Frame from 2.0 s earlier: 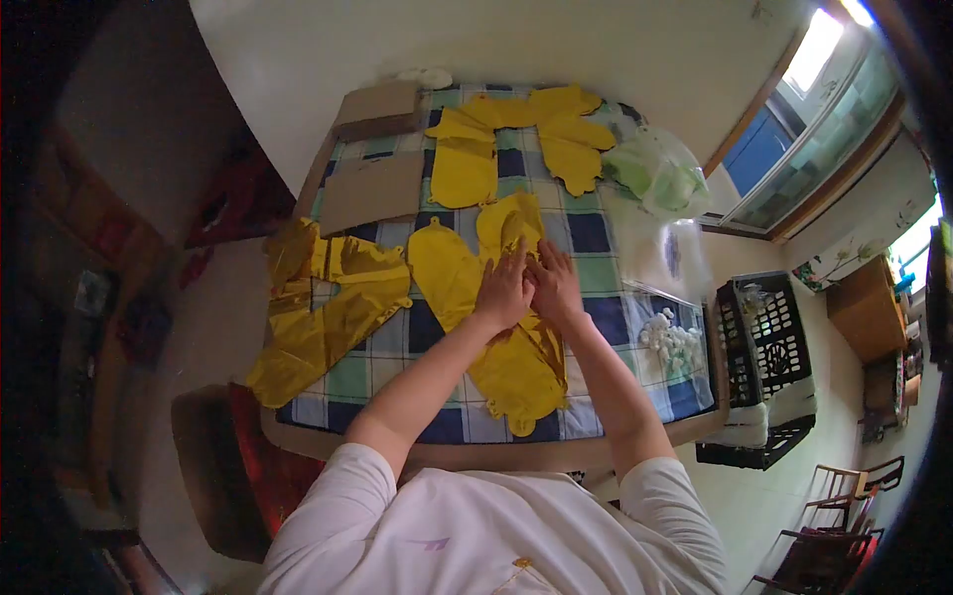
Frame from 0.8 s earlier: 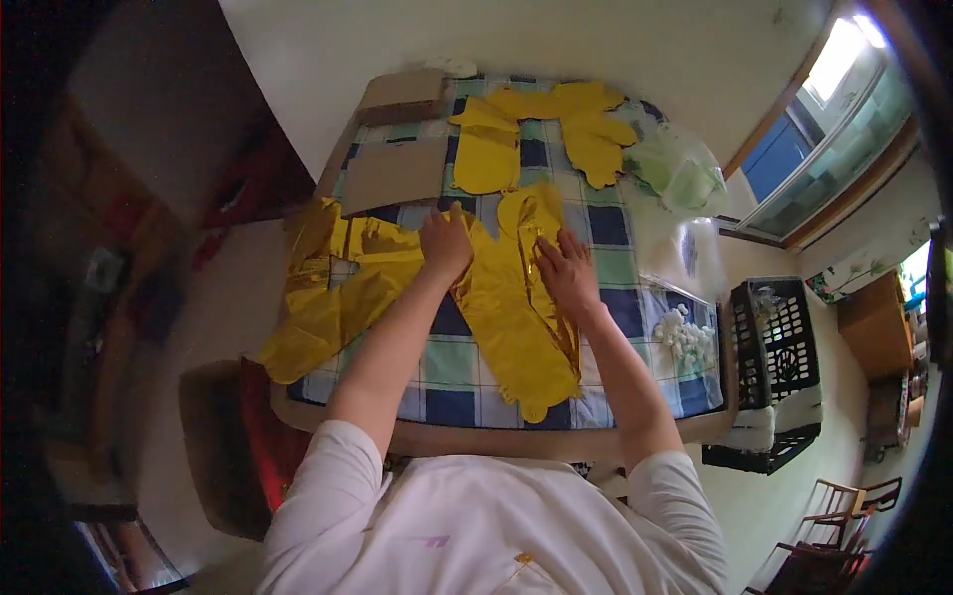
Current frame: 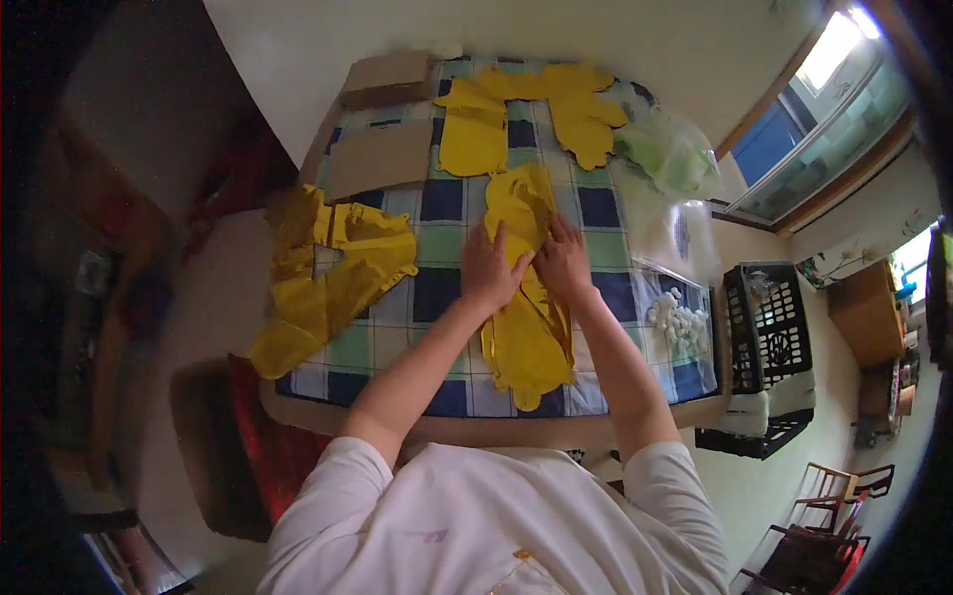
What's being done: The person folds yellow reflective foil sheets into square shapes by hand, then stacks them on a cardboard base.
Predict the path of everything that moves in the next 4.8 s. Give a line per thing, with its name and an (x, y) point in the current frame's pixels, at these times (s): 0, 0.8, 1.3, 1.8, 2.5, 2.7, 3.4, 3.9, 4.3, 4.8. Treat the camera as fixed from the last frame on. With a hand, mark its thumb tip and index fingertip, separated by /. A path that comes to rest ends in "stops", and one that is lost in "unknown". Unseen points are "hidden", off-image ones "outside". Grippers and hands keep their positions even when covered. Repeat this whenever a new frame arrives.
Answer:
left hand: (524, 254)/(500, 223) (525, 267)/(518, 263) (521, 267)/(517, 239) (521, 269)/(516, 241) (523, 269)/(517, 245) (522, 270)/(517, 244) (523, 270)/(517, 245) (524, 271)/(517, 243) (514, 260)/(499, 230) (511, 263)/(497, 232)
right hand: (540, 248)/(540, 227) (539, 248)/(540, 224) (541, 245)/(539, 226) (524, 229)/(522, 214) (513, 228)/(511, 212) (511, 220)/(511, 198) (505, 230)/(501, 215) (515, 223)/(516, 202) (525, 235)/(521, 214) (516, 240)/(519, 213)

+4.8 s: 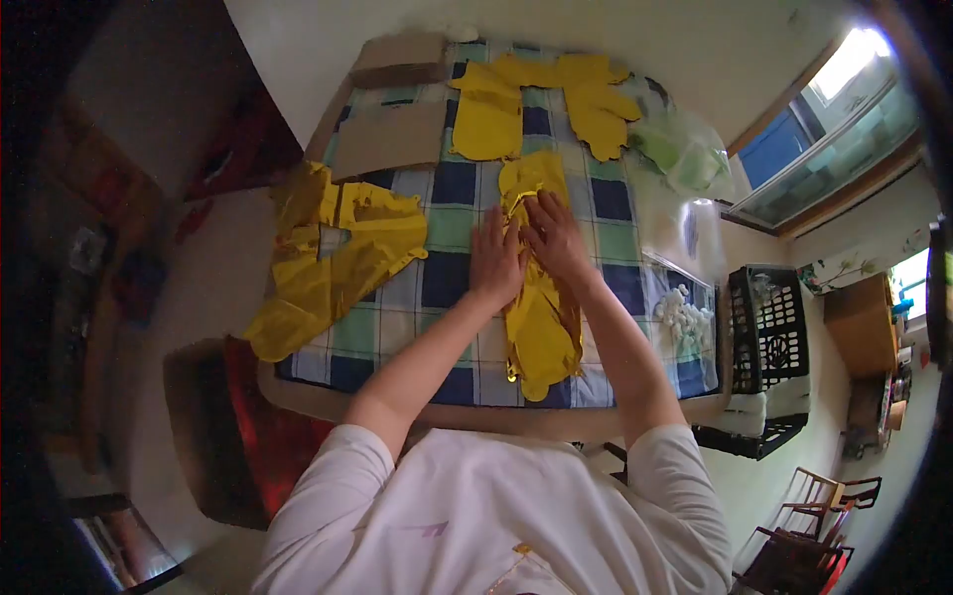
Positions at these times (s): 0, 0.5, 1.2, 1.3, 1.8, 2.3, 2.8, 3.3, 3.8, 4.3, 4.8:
brown cardboard backing card: (390, 138) (390, 138) (390, 138) (390, 138) (390, 138) (390, 138) (390, 138) (388, 140) (393, 136) (391, 139) (373, 83)
left hand: (523, 251)/(511, 219) (529, 257)/(512, 225) (515, 344)/(506, 287) (511, 348)/(506, 289) (538, 269)/(537, 234) (539, 273)/(535, 236) (538, 276)/(538, 246) (539, 269)/(536, 245) (544, 277)/(544, 253) (542, 274)/(540, 256) (542, 274)/(538, 247)
right hand: (530, 228)/(534, 200) (526, 231)/(531, 203) (526, 231)/(530, 202) (526, 230)/(531, 202) (531, 232)/(530, 203) (540, 228)/(532, 204) (533, 188)/(530, 168) (414, 170)/(413, 159) (426, 167)/(428, 162) (414, 166)/(416, 158) (428, 70)/(429, 65)

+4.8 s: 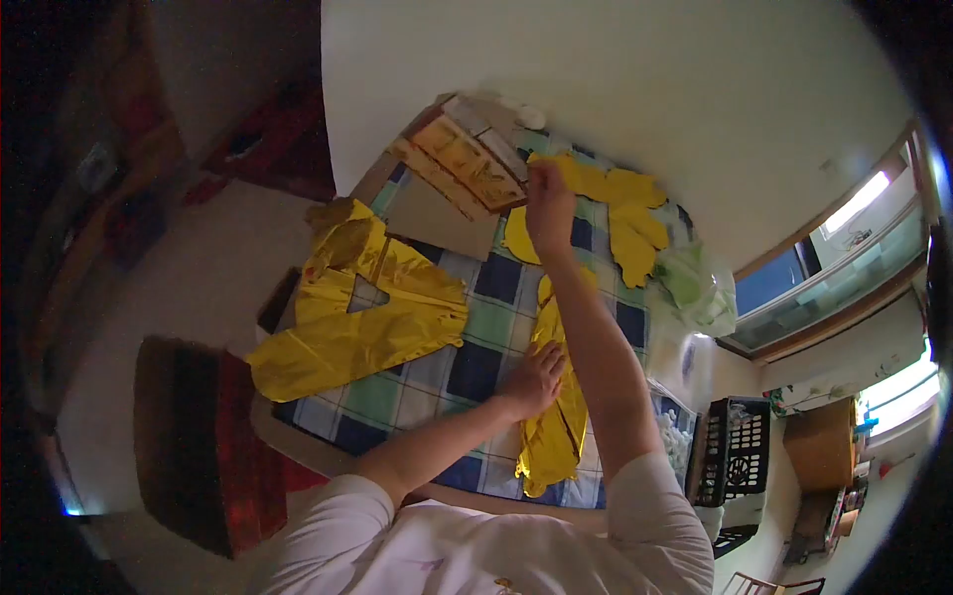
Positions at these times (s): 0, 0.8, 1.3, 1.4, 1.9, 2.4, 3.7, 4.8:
gold foil balloon sheet: (560, 379) (562, 381) (578, 325) stops
brown cardboard backing card: (462, 155) (559, 223) (573, 383) (567, 393) (568, 396) (567, 396) (576, 398) (576, 397)
brown cardboard backing card: (465, 161) (559, 227) hidden hidden hidden hidden hidden hidden
left hand: (560, 384)/(560, 357) (559, 383)/(562, 355) (506, 340)/(506, 327) (518, 373)/(524, 358) (499, 380)/(498, 369) (499, 396)/(505, 392) stops
right hand: (531, 173)/(533, 168) (604, 284)/(600, 267) (606, 435)/(599, 414) (596, 443)/(590, 424) (567, 425)/(583, 397) (558, 426)/(573, 396) (562, 424)/(576, 396) (580, 420)/(585, 399)

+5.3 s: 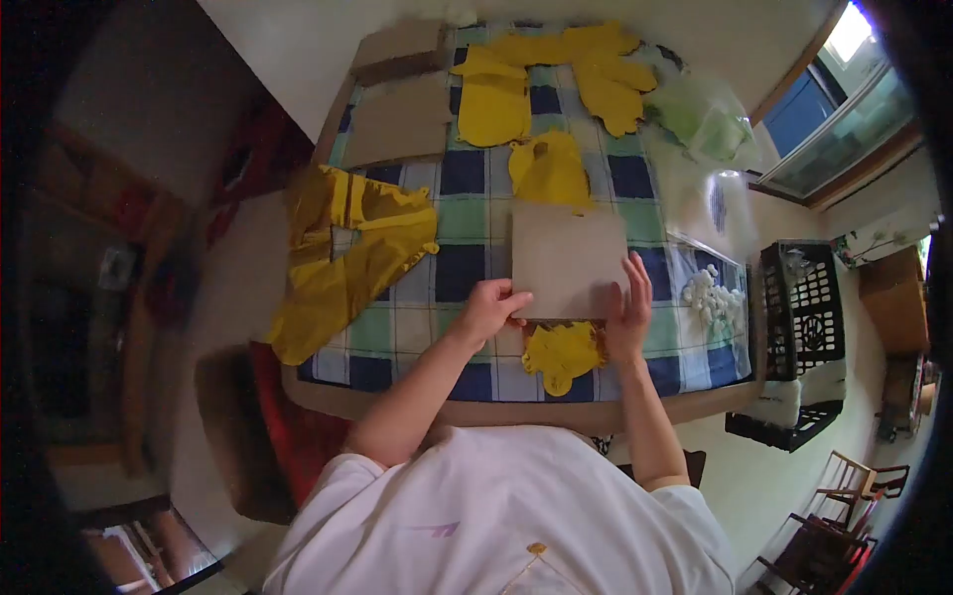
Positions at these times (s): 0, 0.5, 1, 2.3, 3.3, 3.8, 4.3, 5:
gold foil balloon sheet: (551, 178) (551, 178) (551, 178) (551, 178) (553, 188) (563, 291) (554, 298) (556, 296)
brown cardboard backing card: (567, 262) (393, 123) (381, 139) stops
brown cardboard backing card: hidden (563, 268) (562, 267) (560, 274) (562, 277) (611, 281) (607, 254) (611, 268)
left hand: (529, 296)/(534, 296) (375, 173)/(369, 170) (440, 219)/(415, 177) (530, 300)/(528, 270) (554, 307)/(556, 270) (560, 318)/(556, 264) (545, 309)/(542, 268) (549, 279)/(550, 247)
right hand: (616, 288)/(624, 261) (627, 284)/(633, 263) (602, 288)/(609, 263) (602, 280)/(603, 253) (578, 180)/(581, 180) (621, 258)/(621, 244) (566, 258)/(557, 234) (585, 334)/(577, 310)

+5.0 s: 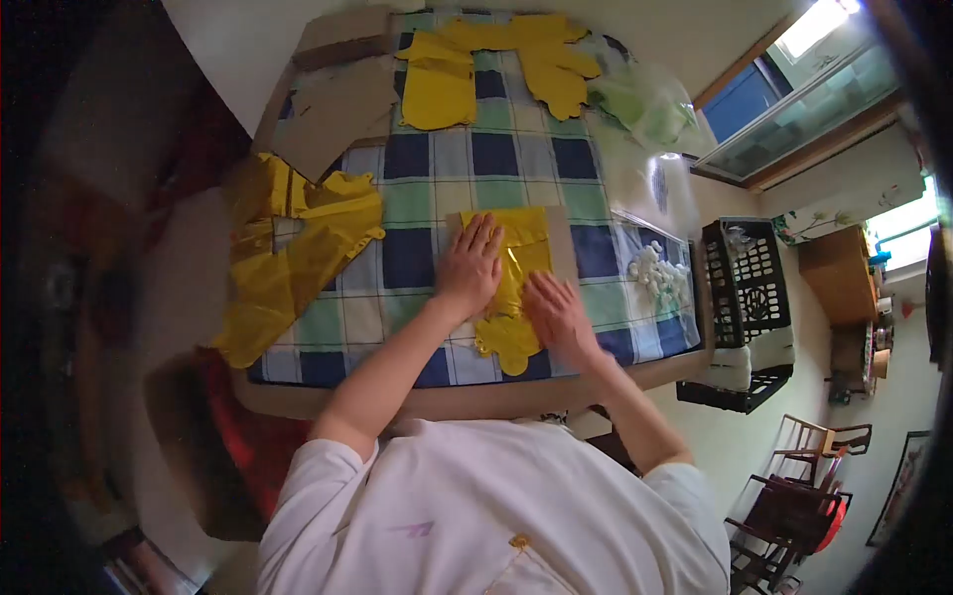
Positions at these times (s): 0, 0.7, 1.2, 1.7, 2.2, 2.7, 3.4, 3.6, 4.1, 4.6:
gold foil balloon sheet: (508, 275) (515, 280) (514, 279) (500, 196) (499, 203) (494, 173) (493, 188) stops
brown cardboard backing card: (560, 245) (557, 254) (559, 251) (540, 166) (580, 295) (495, 268) (495, 306) stops
left hand: (498, 260)/(498, 228) (507, 269)/(499, 227) (508, 272)/(498, 228) (495, 190)/(485, 157) (493, 191)/(487, 162) (453, 229)/(451, 201) (472, 273)/(483, 251) (459, 204)/(471, 189) (471, 199)/(479, 194) (469, 240)/(479, 225)
right hand: (537, 312)/(528, 288) (564, 287)/(576, 276) (563, 265)/(578, 260) (544, 173)/(550, 170) (631, 289)/(628, 284) (547, 258)/(548, 253) (513, 219)/(509, 201) (509, 223)/(507, 204) stops

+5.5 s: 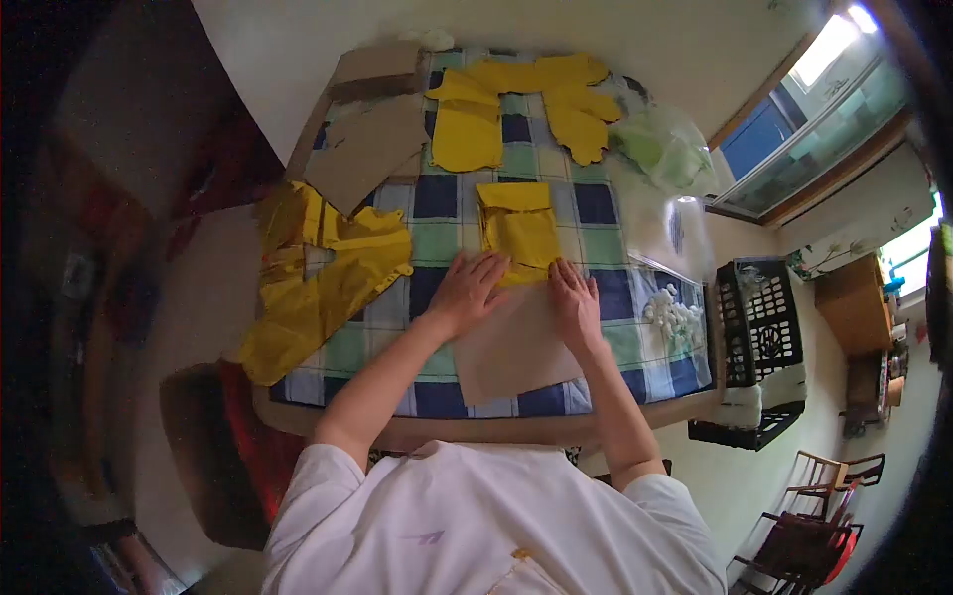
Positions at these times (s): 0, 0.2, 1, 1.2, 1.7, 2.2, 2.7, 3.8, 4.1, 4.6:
gold foil balloon sheet: (517, 232) (518, 233) (504, 220) (504, 220) (504, 220) (533, 211) (524, 213) stops
brown cardboard backing card: (515, 344) (515, 344) (496, 340) (517, 292) (521, 291) (532, 288) (536, 287) (528, 294) (520, 292) (515, 289)
left hand: (502, 295)/(503, 258) (502, 300)/(505, 265) (456, 311)/(446, 283) (491, 297)/(491, 265) (510, 322)/(508, 294) (499, 194)/(499, 187) (512, 188)/(503, 179) (479, 314)/(485, 289) stops
right hand: (559, 291)/(556, 264) (555, 294)/(558, 266) (559, 323)/(565, 318) (574, 284)/(580, 280) (550, 300)/(551, 273) (552, 300)/(556, 273) (551, 301)/(556, 274) (557, 217)/(557, 184) (528, 194)/(516, 180) (540, 180)/(535, 169)

